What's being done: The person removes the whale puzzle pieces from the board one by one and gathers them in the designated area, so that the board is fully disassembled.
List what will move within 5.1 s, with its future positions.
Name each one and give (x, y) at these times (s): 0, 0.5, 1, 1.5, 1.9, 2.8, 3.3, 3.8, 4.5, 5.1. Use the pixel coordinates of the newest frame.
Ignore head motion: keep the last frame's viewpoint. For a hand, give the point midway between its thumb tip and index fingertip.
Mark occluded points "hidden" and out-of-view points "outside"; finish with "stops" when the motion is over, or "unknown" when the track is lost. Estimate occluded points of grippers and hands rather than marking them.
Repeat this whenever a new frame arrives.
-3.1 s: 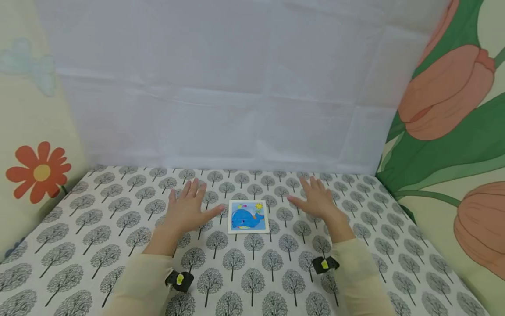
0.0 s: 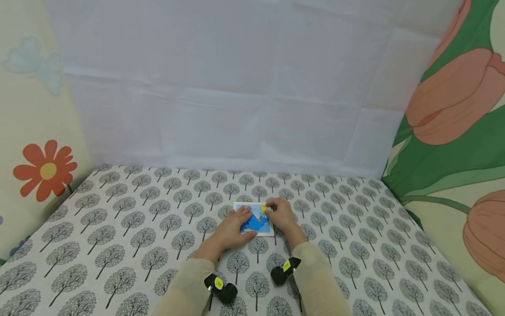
puzzle piece with yellow sun: (264, 208) (263, 209) (263, 208) (263, 207) (263, 206) (264, 206) (268, 202) (290, 198) (318, 201) (322, 207)
right hand: (249, 207) (249, 207) (250, 205) (249, 204) (250, 205) (251, 204) (255, 200) (276, 195) (305, 197) (309, 202)

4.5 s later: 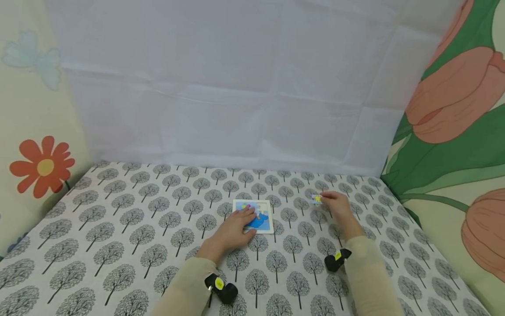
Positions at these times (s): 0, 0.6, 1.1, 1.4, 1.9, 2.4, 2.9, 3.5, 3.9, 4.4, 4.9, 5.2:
right hand: (304, 195) (308, 200) (309, 201) (310, 201) (310, 201) (310, 199) (291, 193) (256, 196) (245, 201) (244, 204) stops

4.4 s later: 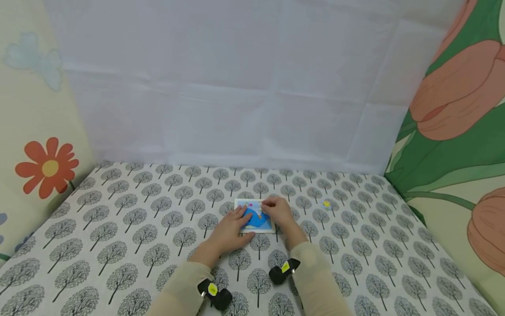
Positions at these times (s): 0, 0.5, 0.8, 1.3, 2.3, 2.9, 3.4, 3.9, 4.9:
puzzle piece with pink spot: (253, 205) (254, 204) (253, 205) (254, 204) (252, 204) (254, 203) (257, 200) (276, 196) (307, 192)
right hand: (246, 203) (245, 204) (245, 205) (245, 203) (243, 202) (244, 200) (248, 198) (266, 194) (296, 191)

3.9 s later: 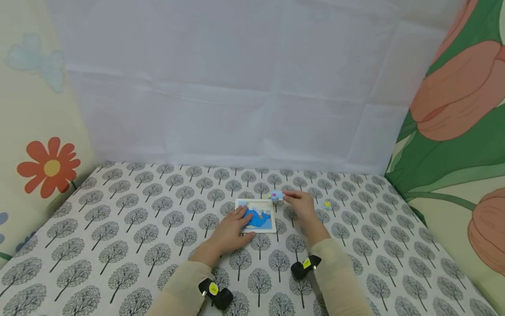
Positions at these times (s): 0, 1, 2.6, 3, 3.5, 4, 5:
puzzle piece with pink spot: (276, 196) (308, 192) (309, 202) stops
right hand: (266, 194) (297, 191) (299, 200) (299, 200) (300, 199) (300, 196) (264, 190)

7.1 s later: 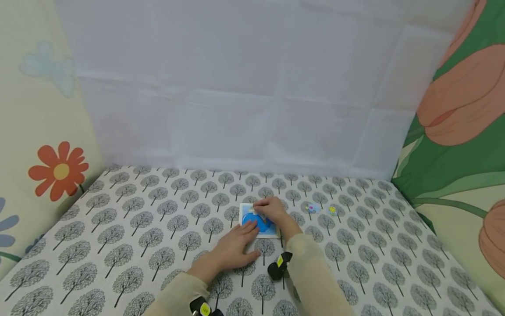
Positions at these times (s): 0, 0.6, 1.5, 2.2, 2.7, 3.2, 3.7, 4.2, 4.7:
light blue corner puzzle piece: (247, 209) (247, 209) (247, 208) (247, 208) (247, 207) (249, 206) (255, 204) (273, 199) (288, 197)
right hand: (238, 205) (237, 205) (238, 203) (235, 203) (235, 202) (236, 201) (244, 198) (260, 193) (276, 191)

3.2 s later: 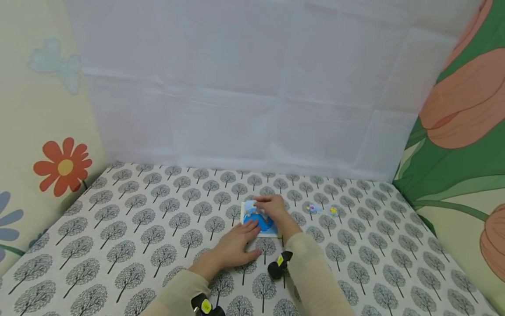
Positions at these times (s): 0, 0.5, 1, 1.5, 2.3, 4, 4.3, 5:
light blue corner puzzle piece: (250, 205) (257, 203) (274, 199) (289, 197) (296, 202) (295, 205) stops
right hand: (238, 200) (246, 197) (262, 193) (278, 191) (283, 196) stops

